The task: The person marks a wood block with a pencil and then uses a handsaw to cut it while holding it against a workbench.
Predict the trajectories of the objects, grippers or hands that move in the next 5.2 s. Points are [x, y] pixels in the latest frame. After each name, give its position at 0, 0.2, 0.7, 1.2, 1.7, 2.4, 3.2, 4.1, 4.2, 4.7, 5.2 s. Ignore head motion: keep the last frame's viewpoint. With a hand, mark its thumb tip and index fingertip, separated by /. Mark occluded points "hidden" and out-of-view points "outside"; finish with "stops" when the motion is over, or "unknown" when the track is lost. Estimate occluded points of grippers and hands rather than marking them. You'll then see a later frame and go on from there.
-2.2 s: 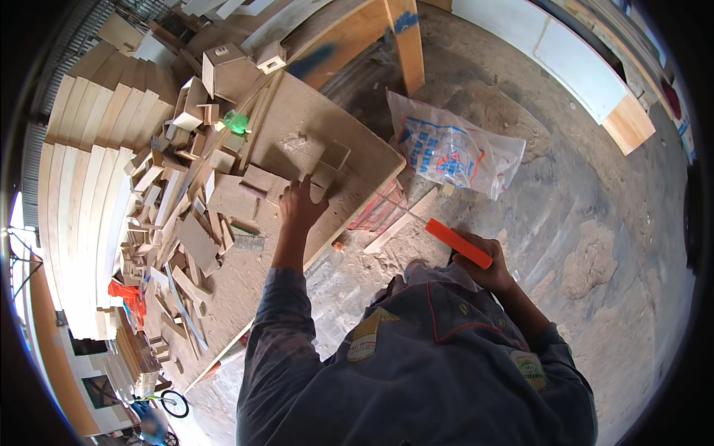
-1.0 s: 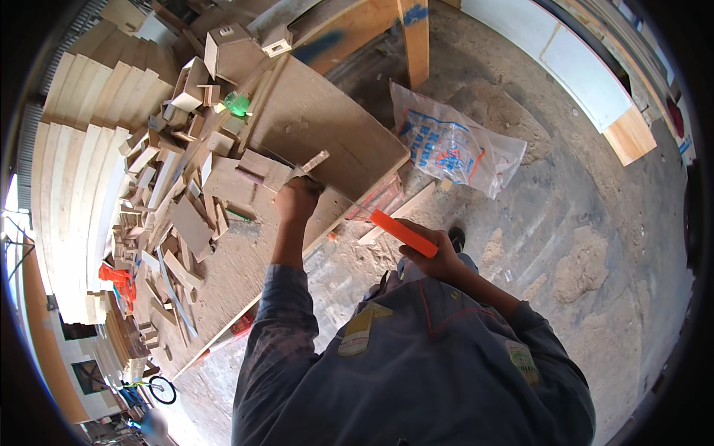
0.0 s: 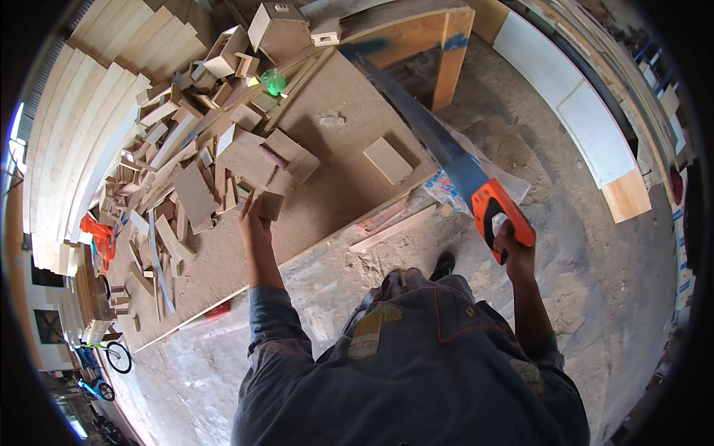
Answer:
handsaw with orange handle: [448, 154] [406, 138] [342, 104] [297, 144] [270, 153] stops
small square wood block: [268, 205] [275, 227] [272, 292] [303, 265] [319, 226] [336, 194] [232, 297] [238, 251] [242, 244] [260, 241] [259, 247]
longer rectangular wood block: [387, 161] [387, 161] [387, 161] [387, 161] [387, 161] [356, 182] [238, 303] [242, 261] [248, 252] [276, 241] [279, 246]
left hand: [259, 198]/[256, 189] [266, 223]/[266, 214] [258, 289]/[258, 270] [289, 263]/[292, 244] [310, 236]/[296, 216] [324, 190]/[325, 164] [211, 295]/[240, 257] [224, 256]/[254, 234] [229, 247]/[258, 225] [282, 237]/[280, 221] [284, 245]/[279, 225]
right hand: [499, 235]/[500, 230] [456, 201]/[458, 172] [386, 142]/[375, 121] [376, 154]/[346, 147] [340, 120]/[314, 119] [383, 208]/[332, 154] [268, 325]/[215, 274] [273, 296]/[221, 223] [278, 288]/[228, 214] [299, 263]/[251, 213] [303, 271]/[249, 219]

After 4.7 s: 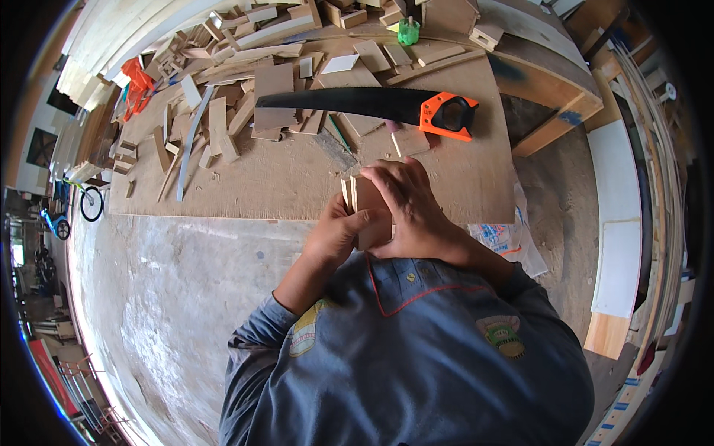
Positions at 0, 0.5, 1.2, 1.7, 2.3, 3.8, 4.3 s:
small square wood block: [347, 198] [340, 203] [372, 194] [374, 210] [378, 219] [347, 205] [306, 223]
longer rectangular wood block: [370, 212] [362, 222] [382, 202] [402, 202] [408, 211] [370, 194] [322, 209]
left hand: [376, 210]/[379, 190] [369, 216]/[370, 191] [326, 216]/[363, 174] [368, 213]/[372, 199] [374, 217]/[392, 208] [337, 208]/[348, 199] [298, 227]/[305, 225]
right hand: [373, 242]/[365, 170] [374, 252]/[357, 174] [400, 197]/[393, 187] [413, 238]/[397, 153] [415, 231]/[399, 181] [376, 197]/[369, 172] [339, 138]/[345, 129]

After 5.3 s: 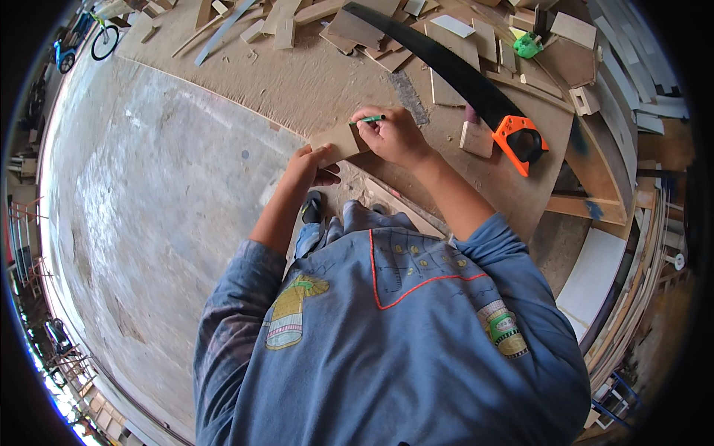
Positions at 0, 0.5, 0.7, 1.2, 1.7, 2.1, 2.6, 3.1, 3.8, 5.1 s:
small square wood block: [335, 145] [334, 144] [333, 145] [334, 145] [338, 147] [337, 146] [334, 146] [330, 145] [328, 147] [373, 109]
longer rectangular wood block: [359, 138] [358, 138] [359, 137] [357, 150] [364, 144] [363, 143] [360, 142] [358, 141] [354, 142] [367, 152]
green pencil: [371, 119] [371, 123] [384, 158] [340, 136] [345, 134] [342, 135] [335, 131] [376, 110] [387, 186] [394, 84]
left hand: [329, 143]/[332, 153] [330, 144]/[334, 153] [329, 145]/[333, 153] [328, 143]/[333, 150] [313, 147]/[334, 151] [326, 144]/[337, 152] [324, 144]/[335, 152] [320, 147]/[328, 155] [318, 147]/[326, 155] [336, 138]/[345, 148]
right hand: [360, 123]/[357, 119] [360, 126]/[358, 122] [375, 165]/[377, 164] [356, 156]/[338, 121] [359, 157]/[340, 124] [358, 156]/[342, 125] [348, 157]/[342, 127] [360, 106]/[365, 114] [374, 189]/[392, 201] [374, 132]/[382, 99]

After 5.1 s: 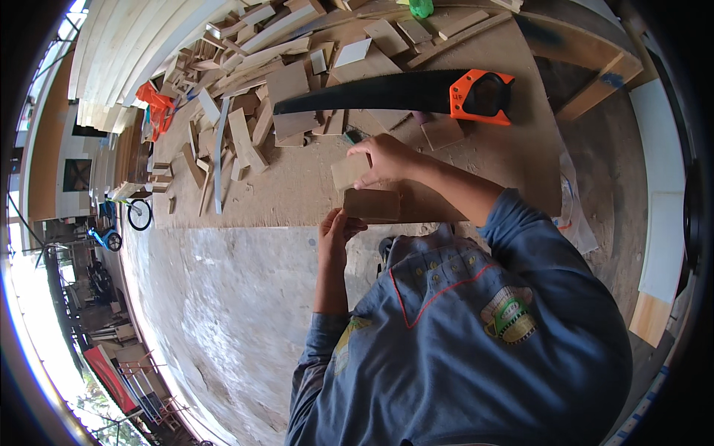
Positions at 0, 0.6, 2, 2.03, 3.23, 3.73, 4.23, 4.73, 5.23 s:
handsaw with orange handle: [402, 91] [405, 91] [504, 239] [507, 251] [502, 254] [494, 261] [498, 260] [495, 256] [498, 244]
small square wood block: [350, 171] [349, 140] stops
longer rectangular wood block: [371, 204] [380, 204] [407, 207] [419, 200] [516, 172] [510, 179] [510, 171] [507, 169] [504, 164]
green pencil: [353, 138] [378, 153] stops
left hand: [341, 210]/[354, 212] [372, 229]/[358, 198] [408, 223]/[404, 189] [420, 220]/[418, 187] [509, 159]/[509, 147] [512, 164]/[510, 149] [503, 151]/[506, 137] [499, 151]/[499, 135] [496, 147]/[496, 130]
right hand: [363, 188]/[353, 157] [498, 127]/[486, 114] [480, 353]/[485, 349] [478, 357]/[482, 355] [452, 343]/[467, 346] [449, 350]/[462, 353] [453, 351]/[465, 352] [453, 350]/[462, 350] [459, 337]/[466, 337]

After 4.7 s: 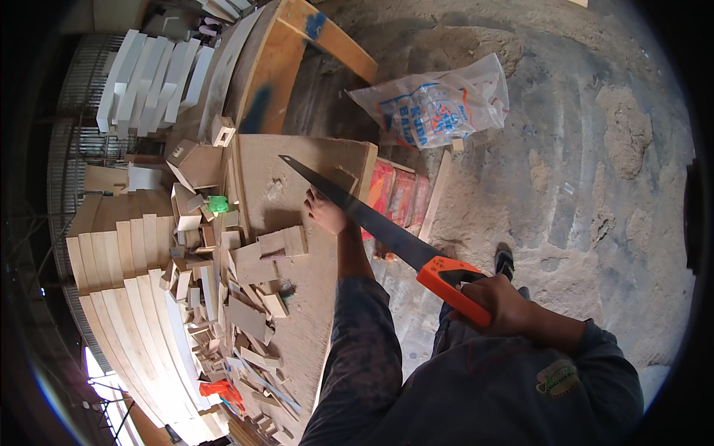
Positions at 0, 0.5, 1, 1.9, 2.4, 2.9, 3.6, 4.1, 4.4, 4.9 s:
handsaw with orange handle: [388, 233] [377, 227] [376, 222] [354, 209] [358, 214] [364, 217] [335, 194] [334, 192] [346, 206] [337, 203]
right hand: [455, 320]/[468, 307] [437, 310]/[449, 299] [430, 300]/[442, 289] [402, 292]/[413, 279] [409, 294]/[420, 282] [419, 299]/[429, 288] [381, 268]/[391, 259] [380, 260]/[385, 251] [397, 282]/[402, 269] [388, 274]/[391, 264]

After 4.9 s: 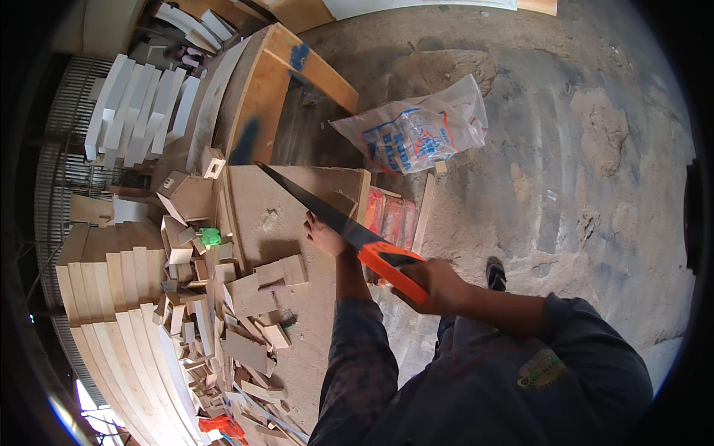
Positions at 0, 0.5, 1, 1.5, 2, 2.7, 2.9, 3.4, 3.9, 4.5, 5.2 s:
handsaw with orange handle: [341, 226] [337, 220] [333, 212] [354, 228] [348, 211] [337, 214] [336, 213] [350, 219] [352, 220] [338, 203] [323, 207]
longer rectangular wood block: [345, 206] [344, 204] [348, 201] [346, 204] [353, 203] [362, 193] [363, 195] [360, 199] [356, 201] stops
left hand: [326, 216]/[315, 210] [326, 214]/[314, 208] [328, 215]/[318, 207] [329, 212]/[317, 207] [338, 205]/[328, 203] [346, 201]/[338, 198] [347, 203]/[339, 199] [344, 206]/[334, 201] [340, 210]/[331, 204] [342, 207]/[331, 201] [356, 219]/[343, 210]
right hand: [395, 292]/[397, 282] [386, 286]/[390, 278] [381, 278]/[386, 272] [409, 297]/[414, 289] [400, 272]/[402, 254] [393, 273]/[393, 262] [388, 276]/[397, 266] [400, 287]/[405, 276] [406, 291]/[405, 279] [385, 264]/[388, 252] [374, 271]/[369, 256]

